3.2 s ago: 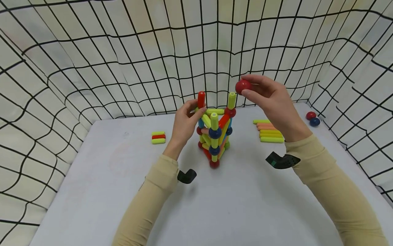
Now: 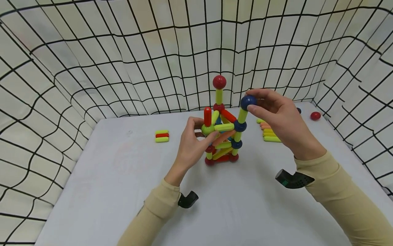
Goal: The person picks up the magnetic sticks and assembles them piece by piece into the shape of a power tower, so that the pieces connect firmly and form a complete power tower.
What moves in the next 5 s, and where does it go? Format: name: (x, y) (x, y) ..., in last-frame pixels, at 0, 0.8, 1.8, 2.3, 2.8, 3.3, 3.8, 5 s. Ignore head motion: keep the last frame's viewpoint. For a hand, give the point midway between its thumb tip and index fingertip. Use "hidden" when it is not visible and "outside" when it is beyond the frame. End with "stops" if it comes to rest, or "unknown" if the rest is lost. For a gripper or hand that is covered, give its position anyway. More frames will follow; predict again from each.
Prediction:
red magnetic ball: (219, 82) (220, 79) (215, 83) (215, 83) (203, 92) (196, 101) (200, 97) (206, 97)
dark blue magnetic ball: (249, 103) (249, 94) (249, 94) (249, 94) (241, 93) (234, 92) (227, 82) (230, 80)
red magnetic ball: (315, 116) (315, 116) (315, 116) (315, 116) (311, 117) (304, 108) (261, 97) (247, 99)
left hand: (204, 127) (210, 124) (201, 117) (205, 102) (203, 117) (199, 125) (202, 121) (202, 115)
right hand: (240, 102) (241, 92) unknown

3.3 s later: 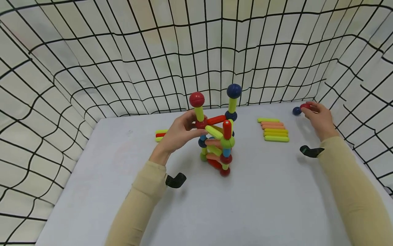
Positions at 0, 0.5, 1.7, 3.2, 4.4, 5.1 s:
magnetic stick and ball tower: (217, 137) (220, 131) (225, 127) stops
red magnetic ball: (196, 100) (200, 97) (206, 97) (206, 97) (206, 97) (209, 99)
dark blue magnetic ball: (234, 91) (228, 81) (231, 79) (231, 79) (231, 79) (224, 77)
red magnetic ball: (305, 107) (262, 96) (247, 98) (246, 99) (246, 99) (248, 93)
long lime green magnetic stick: (276, 139) (276, 139) (276, 139) (269, 143) (235, 101) (232, 98)
left hand: (199, 124) (202, 121) (202, 114) (198, 111) (200, 113) (203, 119)
right hand: (295, 104) (253, 95) (245, 98) (259, 141) (232, 102) (238, 119)

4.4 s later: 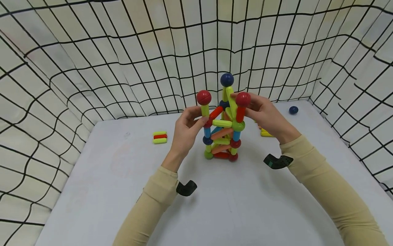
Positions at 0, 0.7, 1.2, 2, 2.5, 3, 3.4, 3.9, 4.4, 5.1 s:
red magnetic ball: (204, 98) (206, 100) (238, 99) (238, 97) (239, 97) (239, 97) (239, 97) (239, 97) (239, 97) (242, 84)
dark blue magnetic ball: (227, 80) (220, 78) (203, 88) (201, 90) (200, 94) (200, 94) (200, 94) (200, 94) (200, 94) (215, 100)
red magnetic ball: (243, 100) (244, 94) (229, 76) (225, 76) (220, 77) (220, 77) (220, 77) (220, 77) (220, 77) (208, 79)
long lime green magnetic stick: (232, 101) (229, 98) (217, 96) (215, 96) (213, 99) (213, 99) (213, 99) (213, 99) (213, 99) (216, 103)
long yellow magnetic stick: (267, 135) (267, 135) (267, 135) (267, 135) (271, 136) (260, 134) (242, 101) (228, 96) (226, 99) (222, 95)
left hand: (197, 114) (200, 120) (216, 128) (195, 109) (193, 110) (193, 110) (193, 111) (194, 111) (193, 111) (202, 122)
right hand: (228, 102) (235, 120) (227, 101) (267, 122) (267, 134) (251, 133) (234, 101) (224, 96) (224, 99) (234, 109)

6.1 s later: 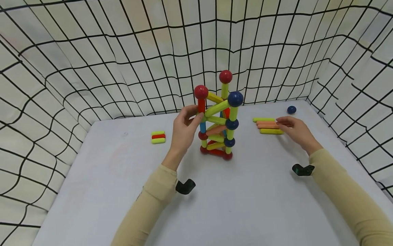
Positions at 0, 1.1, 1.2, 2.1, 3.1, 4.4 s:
red magnetic ball: (225, 77) (221, 77) (221, 77) (221, 77) (221, 78) (214, 77)
dark blue magnetic ball: (235, 99) (236, 99) (236, 99) (236, 99) (237, 98) (244, 89)
red magnetic ball: (201, 92) (200, 95) (200, 95) (200, 95) (201, 96) (212, 99)
long lime green magnetic stick: (217, 108) (217, 110) (217, 110) (217, 110) (218, 109) (228, 106)
long yellow magnetic stick: (271, 131) (251, 120) (249, 114) (226, 95) (225, 96) (224, 92)
left hand: (193, 111) (193, 114) (193, 114) (193, 114) (194, 117) (154, 144)
right hand: (268, 122) (243, 118) (240, 111) (223, 99) (226, 120) (233, 113)

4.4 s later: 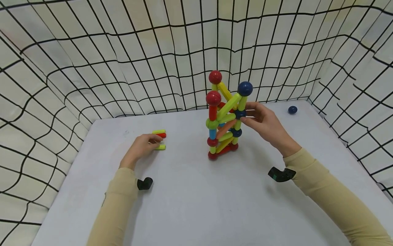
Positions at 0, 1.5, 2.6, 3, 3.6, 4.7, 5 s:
red magnetic ball: (215, 77) (215, 77) (215, 77) (237, 77) (244, 92) stops
dark blue magnetic ball: (245, 89) (245, 89) (245, 89) (235, 99) (210, 102) stops
red magnetic ball: (213, 98) (213, 98) (213, 98) (206, 86) (214, 80) stops
long lime green magnetic stick: (229, 106) (229, 106) (229, 106) (218, 106) hidden hidden hidden
long yellow magnetic stick: (225, 92) (225, 92) (225, 92) (236, 88) (228, 109) stops
short lime green magnetic stick: (160, 147) (212, 85) (215, 86) (222, 81) (228, 85) stops
left hand: (154, 143) (199, 81) (201, 122) (198, 109) (177, 109) (151, 138) (159, 140)
right hand: (234, 112) (234, 113) (233, 114) (227, 126) (238, 117) stops

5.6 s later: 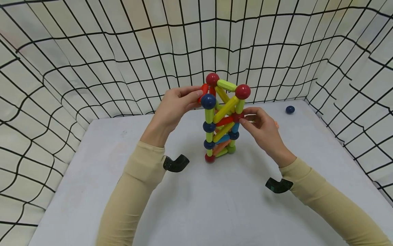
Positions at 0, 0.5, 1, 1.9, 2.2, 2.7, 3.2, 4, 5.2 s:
red magnetic ball: (243, 92) (243, 92) (243, 92) (237, 100) (220, 105) (219, 105) (219, 105) (212, 108) (212, 108)
dark blue magnetic ball: (208, 102) (208, 102) (208, 102) (203, 88) (208, 83) stops
red magnetic ball: (212, 80) (212, 80) (212, 80) (233, 77) (244, 88) (244, 88) (244, 88) (244, 93) (244, 93)
long yellow magnetic stick: (223, 96) (223, 96) (223, 96) (229, 106) (231, 110) (231, 111) (231, 111) (227, 114) (227, 114)
long yellow magnetic stick: (226, 109) (226, 109) (226, 109) (218, 107) hidden hidden hidden hidden hidden
short lime green magnetic stick: (227, 85) (227, 85) (227, 85) (234, 86) (233, 96) (233, 96) (233, 96) (228, 101) (228, 100)
short red magnetic stick: (203, 92) (209, 88) (211, 88) (219, 82) (226, 85) stops
short lime green magnetic stick: (158, 131) (158, 131) (158, 131) (158, 131) (158, 131) (158, 131) (159, 133) (195, 102) (211, 93)
left hand: (193, 91) (196, 87) (194, 88) (196, 113) (197, 108) (164, 115) (152, 132) (185, 101) (196, 112)
right hand: (234, 116) (234, 116) (234, 116) (228, 125) (223, 130) (235, 114) (234, 116) stops

